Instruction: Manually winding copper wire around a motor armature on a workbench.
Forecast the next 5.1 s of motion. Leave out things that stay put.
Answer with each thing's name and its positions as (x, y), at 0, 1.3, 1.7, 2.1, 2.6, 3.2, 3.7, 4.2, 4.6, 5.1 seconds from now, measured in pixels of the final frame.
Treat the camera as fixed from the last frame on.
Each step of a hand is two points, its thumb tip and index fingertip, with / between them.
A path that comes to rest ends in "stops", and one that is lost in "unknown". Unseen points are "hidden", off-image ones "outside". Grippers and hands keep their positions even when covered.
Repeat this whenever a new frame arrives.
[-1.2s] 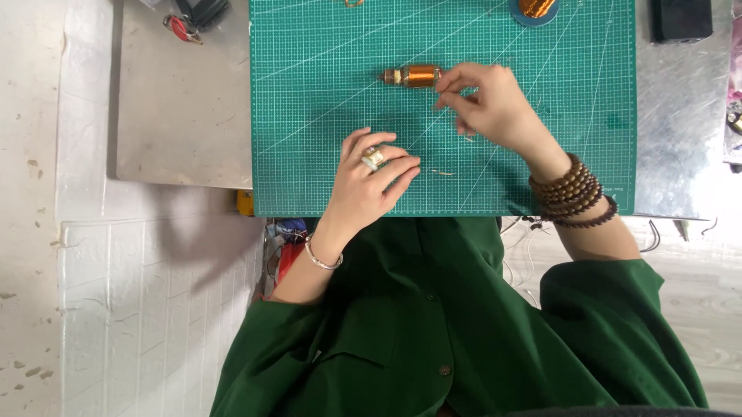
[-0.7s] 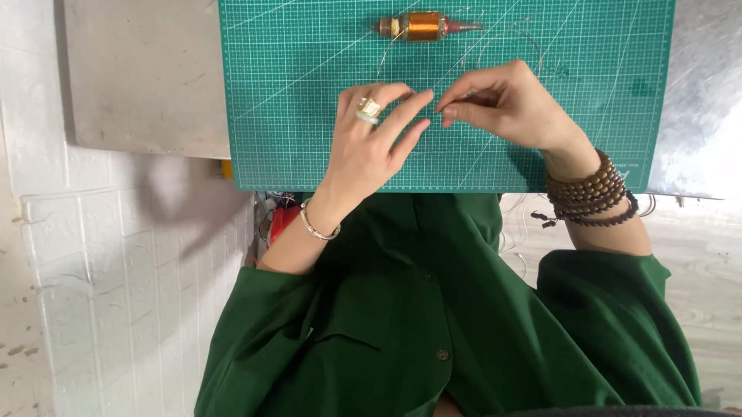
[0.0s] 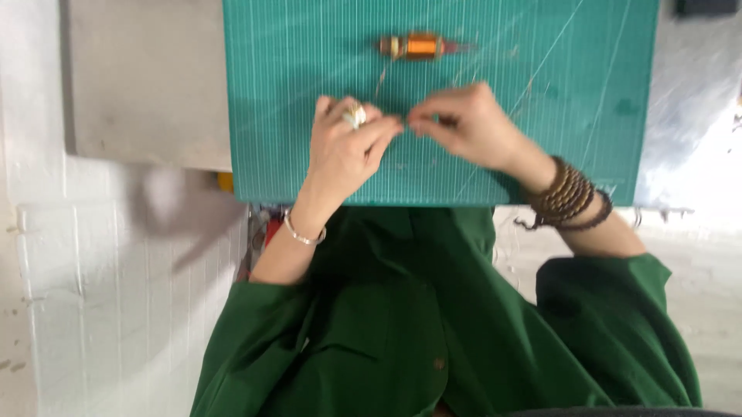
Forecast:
long thin copper wire: hidden (538, 85) (531, 71) (533, 77) (534, 78) (532, 75) (537, 84) stops
short wire piece: (409, 182) (409, 182) (409, 182) (409, 182) (409, 182) (409, 182) (409, 182) (412, 177) (415, 147) (434, 91)
left hand: (399, 120)/(397, 126) (357, 112)/(367, 115) (321, 107)/(329, 102) (392, 126)/(391, 122) (400, 135)/(399, 134) (358, 137)/(360, 141) (352, 131)/(354, 135) (376, 131)/(383, 123) (367, 123)/(373, 121) (373, 109)/(355, 69)
right hand: (410, 119)/(407, 121) (411, 113)/(403, 116) (448, 111)/(440, 110) (432, 126)/(424, 124) (426, 134)/(416, 133) (441, 128)/(432, 130) (425, 124)/(414, 119) (405, 143)/(395, 152) (414, 124)/(405, 126) (437, 91)/(429, 92)

